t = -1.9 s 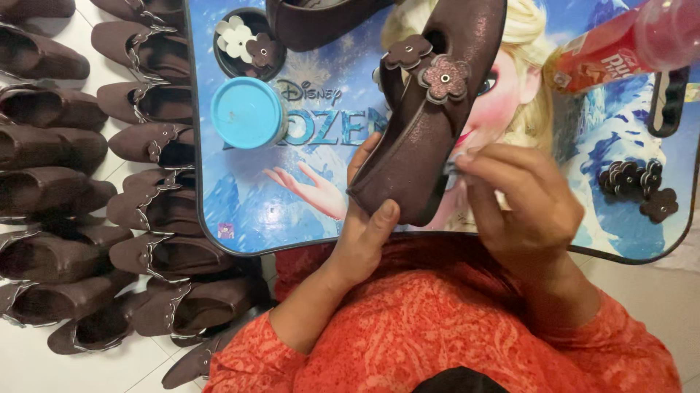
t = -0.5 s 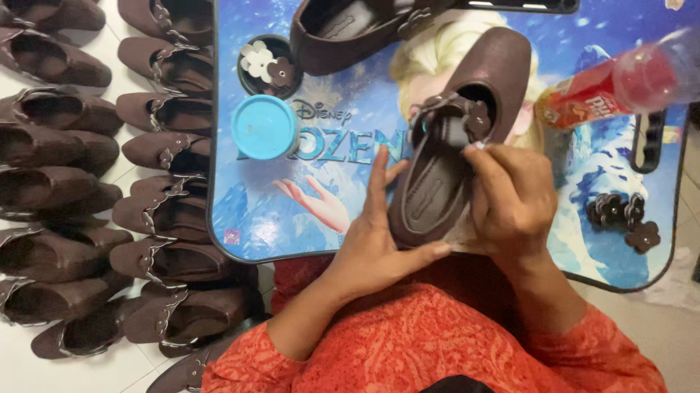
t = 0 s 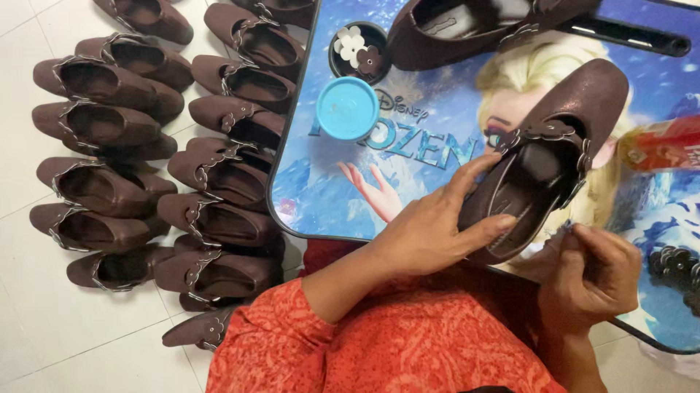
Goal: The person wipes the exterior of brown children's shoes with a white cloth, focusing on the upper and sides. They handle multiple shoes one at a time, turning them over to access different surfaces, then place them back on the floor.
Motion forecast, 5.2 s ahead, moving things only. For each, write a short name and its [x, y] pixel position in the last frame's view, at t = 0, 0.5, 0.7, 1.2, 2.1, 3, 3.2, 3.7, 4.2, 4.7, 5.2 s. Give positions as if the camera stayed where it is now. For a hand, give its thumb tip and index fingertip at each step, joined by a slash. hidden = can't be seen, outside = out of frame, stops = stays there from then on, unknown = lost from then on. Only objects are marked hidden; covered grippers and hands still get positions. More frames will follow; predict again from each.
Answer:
brown child's shoe with flower strap: [544, 162] [466, 183] [183, 80] [215, 4] [232, 28] stops
brown child's shoe with flower strap: [481, 27] [481, 27] [481, 27] [481, 27] [481, 27] [519, 142] [507, 147] [493, 149] [494, 152] [496, 146] [477, 145]
small white cloth: [560, 235] [552, 238] [548, 239] [537, 232] [526, 227] outside outside outside outside outside [623, 209]
plastic bottle with red label and yellow cap: [662, 145] [662, 145] [662, 145] [662, 145] [662, 145] [662, 145] [662, 145] [679, 149] outside outside outside
left hand: [503, 232]/[492, 156] [320, 218]/[379, 135] [112, 86]/[154, 34] outside/[191, 14] [385, 26]/outside [442, 192]/[450, 170] [427, 199]/[420, 140] [425, 198]/[382, 115] [426, 207]/[390, 121] [429, 207]/[403, 147] [382, 167]/[390, 156]
right hand: [575, 244]/[576, 235] [583, 251]/[581, 245] [579, 248]/[576, 232] [559, 229]/[558, 222] [549, 219]/[549, 214] outside outside outside outside outside outside

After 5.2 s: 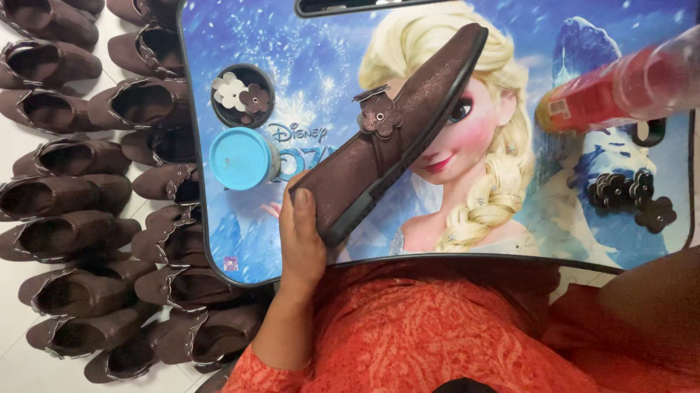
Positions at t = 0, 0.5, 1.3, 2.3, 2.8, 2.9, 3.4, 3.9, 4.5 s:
brown child's shoe with flower strap: [388, 136] [385, 129] [383, 124] [388, 131] [383, 156] [378, 160] [380, 163] [377, 164] [385, 170]
small white cloth: [534, 159] [419, 163] [379, 167] [439, 94] [435, 178] [458, 179] [434, 181] [411, 207] [399, 152]
left hand: [300, 194]/[317, 174] [299, 187]/[315, 168] [303, 185]/[319, 170] [318, 199]/[315, 177] [355, 248]/[312, 220] [357, 254]/[313, 235] [361, 253]/[317, 235] [364, 251]/[319, 232] [343, 250]/[346, 253]
right hand: [643, 120]/[669, 104] [429, 167]/[433, 153] [395, 177]/[377, 164] [461, 107]/[451, 91] [455, 186]/[450, 176] [471, 181]/[469, 172] [445, 185]/[445, 174] [415, 209]/[416, 205] [414, 166]/[409, 153]

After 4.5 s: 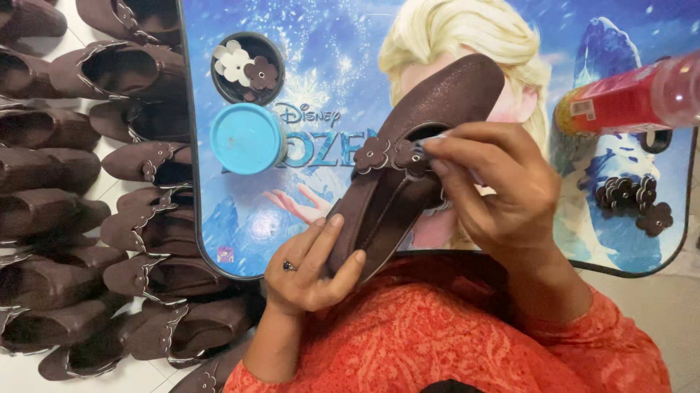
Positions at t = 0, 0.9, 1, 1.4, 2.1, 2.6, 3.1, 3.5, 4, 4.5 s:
brown child's shoe with flower strap: [410, 164] [413, 163] [414, 164] [419, 170] [418, 163] [410, 155] [411, 146] [415, 147] [414, 145] [409, 150]
small white cloth: [427, 146] [388, 173] [388, 181] [457, 166] [467, 163] [366, 184] [375, 182] [382, 181] [438, 182] [505, 183]
left hand: [350, 245]/[358, 249] [372, 268]/[391, 267] [368, 264]/[391, 265] [382, 275]/[392, 270] [349, 251]/[350, 248] [382, 255]/[325, 203] [367, 239]/[330, 195] [338, 223]/[328, 186] [353, 228]/[331, 187] [347, 229]/[338, 189]
right hand: [441, 162]/[440, 148] [404, 190]/[392, 171] [405, 204]/[388, 182] [464, 172]/[466, 165] [476, 158]/[479, 152] [391, 202]/[376, 182] [363, 256]/[368, 248] [404, 210]/[400, 202] [398, 251]/[384, 244] [506, 206]/[495, 184]

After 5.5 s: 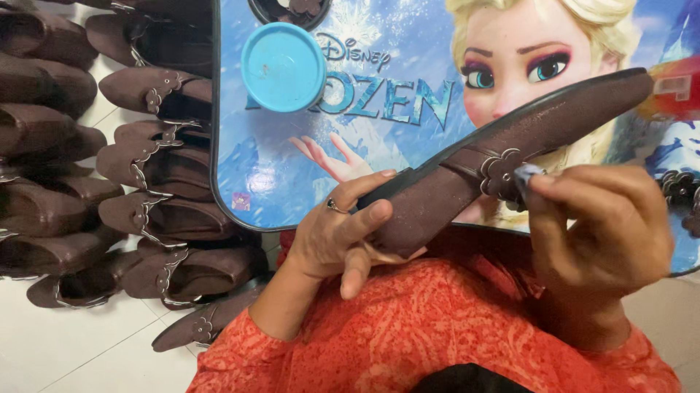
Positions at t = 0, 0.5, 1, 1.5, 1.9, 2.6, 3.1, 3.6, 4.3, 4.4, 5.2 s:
brown child's shoe with flower strap: [498, 153] [502, 160] [503, 155] [504, 153] [477, 182] [431, 178] [421, 159] [380, 135] [375, 141] [378, 143] [370, 148]
small white cloth: [527, 180] [464, 213] [410, 241] [427, 246] [543, 221] [504, 149] [557, 133] [569, 97] [528, 120] [515, 140] [560, 162]
left hand: [422, 241]/[354, 274] [401, 270]/[399, 218] [423, 234]/[369, 221] [419, 229]/[376, 194] [395, 238]/[414, 243] [374, 228]/[383, 231] [358, 230]/[338, 182] [287, 158]/[292, 129] [289, 162]/[285, 134] [293, 167]/[284, 134] [281, 177]/[281, 137]
right hand: [526, 186]/[538, 183] [410, 295]/[391, 274] [428, 268]/[404, 242] [423, 262]/[415, 246] [566, 191]/[585, 176] [510, 166]/[521, 144] [577, 127]/[581, 112] [576, 106]/[583, 87] [520, 136]/[534, 124] [516, 151]/[527, 138] [532, 176]/[540, 163]

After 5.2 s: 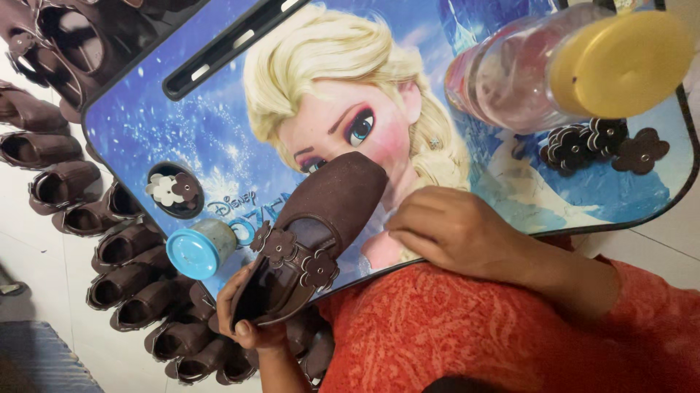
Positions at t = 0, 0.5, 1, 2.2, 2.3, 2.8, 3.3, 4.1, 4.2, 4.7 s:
brown child's shoe with flower strap: [310, 238] [311, 246] [318, 259] [357, 187] [358, 143] [275, 107] [289, 99] [68, 290] [80, 286] [157, 221]
small white cloth: [412, 216] [435, 226] [428, 278] hidden hidden [383, 199] [363, 223] [367, 184] stops
left hand: [238, 324]/[245, 273] [252, 325]/[244, 275] [251, 320]/[241, 275] [240, 293]/[268, 248] [261, 277]/[291, 235] [278, 203]/[302, 161] [294, 188]/[307, 145] [72, 317]/[62, 292] [96, 298]/[92, 279] [150, 222]/[161, 231]
right hand: [399, 235]/[397, 225] [422, 236]/[400, 182] [426, 281]/[403, 247] [425, 161]/[414, 150] [422, 158]/[413, 148] [406, 187]/[396, 177] [379, 229]/[366, 226] [374, 175]/[365, 166] [375, 172]/[368, 164] [366, 166]/[360, 157]

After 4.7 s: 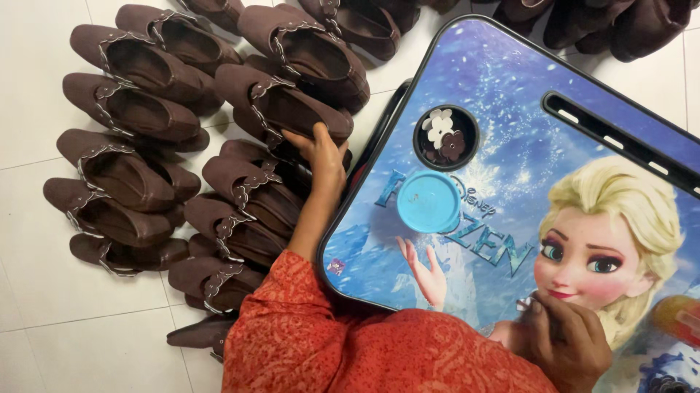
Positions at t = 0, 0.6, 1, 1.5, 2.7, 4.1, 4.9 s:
brown child's shoe with flower strap: [282, 106] [285, 95] [254, 85] stops
small white cloth: [526, 305] [521, 299] [519, 300] [514, 298] [503, 293] outside outside
brown child's shoe with flower strap: hidden hidden outside outside outside [697, 234] [661, 235]
brown child's shoe with flower strap: hidden hidden outside outside outside [683, 307] [640, 295]
left hand: [309, 116]/[278, 118] [331, 100]/[277, 99] [366, 86]/[339, 51] [377, 77]/[355, 37] outside [640, 281]/[624, 270] [570, 338]/[591, 320]
right hand: [537, 300]/[547, 294] [532, 293]/[542, 286] [530, 298]/[541, 290] [524, 300]/[534, 287] [511, 300]/[523, 289] outside outside

